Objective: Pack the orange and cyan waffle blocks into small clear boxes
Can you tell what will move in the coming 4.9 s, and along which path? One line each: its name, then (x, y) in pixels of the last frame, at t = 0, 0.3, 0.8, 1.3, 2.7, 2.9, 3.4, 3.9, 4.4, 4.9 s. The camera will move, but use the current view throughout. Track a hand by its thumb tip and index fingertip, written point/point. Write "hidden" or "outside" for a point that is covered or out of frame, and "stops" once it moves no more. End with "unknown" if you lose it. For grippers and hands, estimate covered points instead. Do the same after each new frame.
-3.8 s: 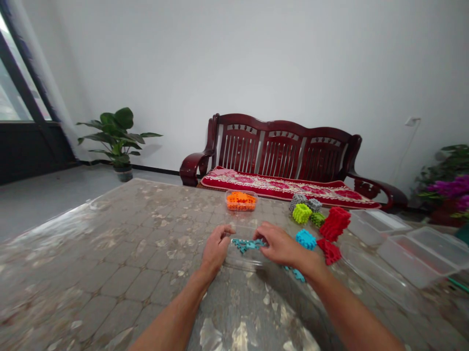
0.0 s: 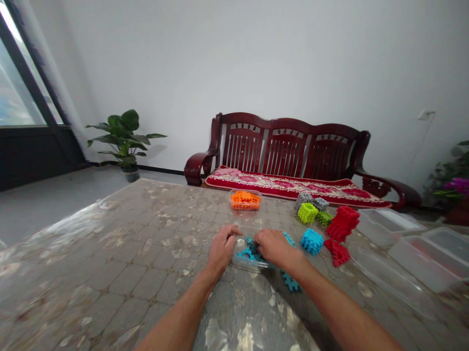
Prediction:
teal square waffle block: hidden hidden hidden hidden hidden hidden (288, 248) (290, 234) (243, 247) (243, 247)
right hand: (262, 245)/(258, 247) (258, 248)/(252, 247) (256, 257)/(250, 253) (259, 242)/(261, 245) (288, 231)/(277, 228) (298, 238)/(290, 228) (293, 252)/(286, 246) (293, 229)/(289, 227) (260, 235)/(250, 230) (255, 250)/(245, 245)

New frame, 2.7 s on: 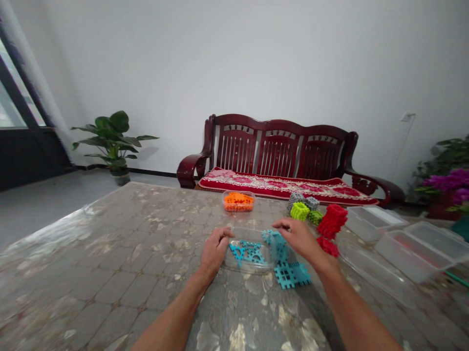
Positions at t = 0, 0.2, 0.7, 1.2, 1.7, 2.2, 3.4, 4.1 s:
teal square waffle block: hidden hidden (279, 247) (281, 233) (234, 248) stops
teal square waffle block: hidden hidden hidden hidden hidden hidden (264, 235) (250, 249)
right hand: (280, 231)/(270, 228) (290, 237)/(282, 228) (285, 251)/(278, 245) (285, 228)/(281, 226) (252, 236)/(243, 231) (248, 250)/(238, 246) (262, 246)/(255, 226) (265, 254)/(248, 261)

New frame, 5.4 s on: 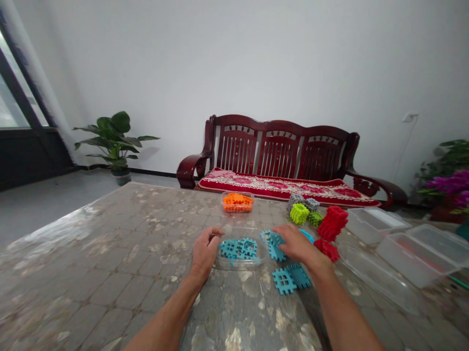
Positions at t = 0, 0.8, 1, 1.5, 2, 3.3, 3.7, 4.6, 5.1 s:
solid teal square waffle block: (274, 240) (276, 231) (266, 231) (234, 257) (227, 253) stops
teal lattice waffle block: hidden hidden hidden hidden hidden (268, 235) (262, 229) (244, 250) (249, 253)
right hand: (285, 246)/(271, 232) (276, 238)/(271, 223) (266, 237)/(262, 221) (246, 248)/(238, 247) (248, 248)/(237, 247) (269, 242)/(265, 228) (260, 236)/(256, 221) (250, 245)/(239, 243) (266, 232)/(254, 226)

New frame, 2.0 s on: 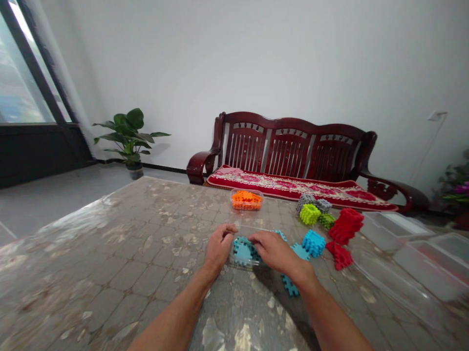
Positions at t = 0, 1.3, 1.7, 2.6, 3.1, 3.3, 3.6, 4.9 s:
teal lattice waffle block: hidden (277, 235) (272, 228) (254, 247) (258, 251) stops
bright cyan waffle block: hidden hidden hidden hidden hidden (313, 240) hidden (244, 241)
right hand: (258, 246)/(246, 244) (278, 241)/(274, 227) (270, 235)/(266, 219) (259, 243)/(248, 240) (276, 231)/(264, 225) (312, 230)/(307, 216) unknown

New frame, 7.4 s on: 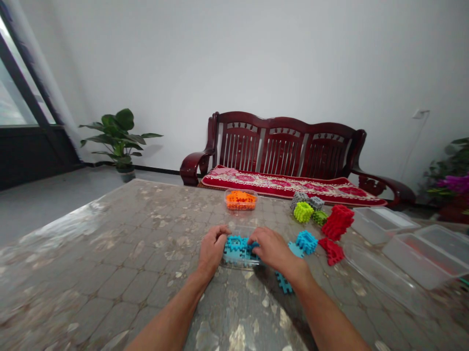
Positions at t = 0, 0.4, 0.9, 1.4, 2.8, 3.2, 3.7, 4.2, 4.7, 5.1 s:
teal windowed square waffle block: (284, 283) (284, 283) (284, 283) (290, 279) (254, 249) (254, 249) hidden hidden hidden hidden
right hand: (257, 249)/(248, 246) (287, 239)/(280, 238) (308, 269)/(297, 262) (295, 291)/(280, 267) (279, 244)/(268, 241) (309, 288)/(291, 266) (311, 283)/(303, 268) (307, 286)/(297, 266) (310, 254)/(301, 243) (308, 238)/(307, 230)

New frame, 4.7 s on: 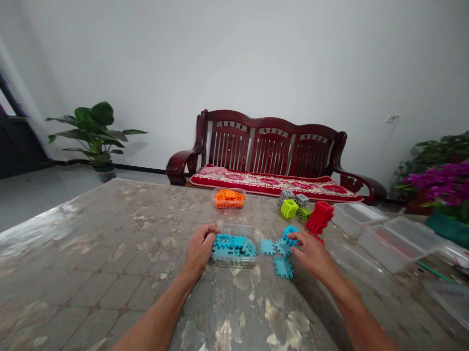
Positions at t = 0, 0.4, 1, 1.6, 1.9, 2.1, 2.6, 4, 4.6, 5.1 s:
bright cyan gear-edged waffle block: (291, 235) (292, 233) (239, 241) (239, 227) (276, 232) (273, 245) hidden (273, 247) stops
bright cyan open waffle block: hidden hidden hidden hidden hidden (290, 234) (290, 234) (274, 225) (241, 241) (241, 241)
right hand: (295, 248)/(287, 238) (293, 233)/(293, 225) (240, 245)/(240, 241) (250, 227)/(249, 230) (284, 234)/(279, 232) (286, 250)/(280, 249) (245, 248)/(243, 255) (274, 232)/(273, 219) (249, 244)/(240, 243) (282, 244)/(278, 247)

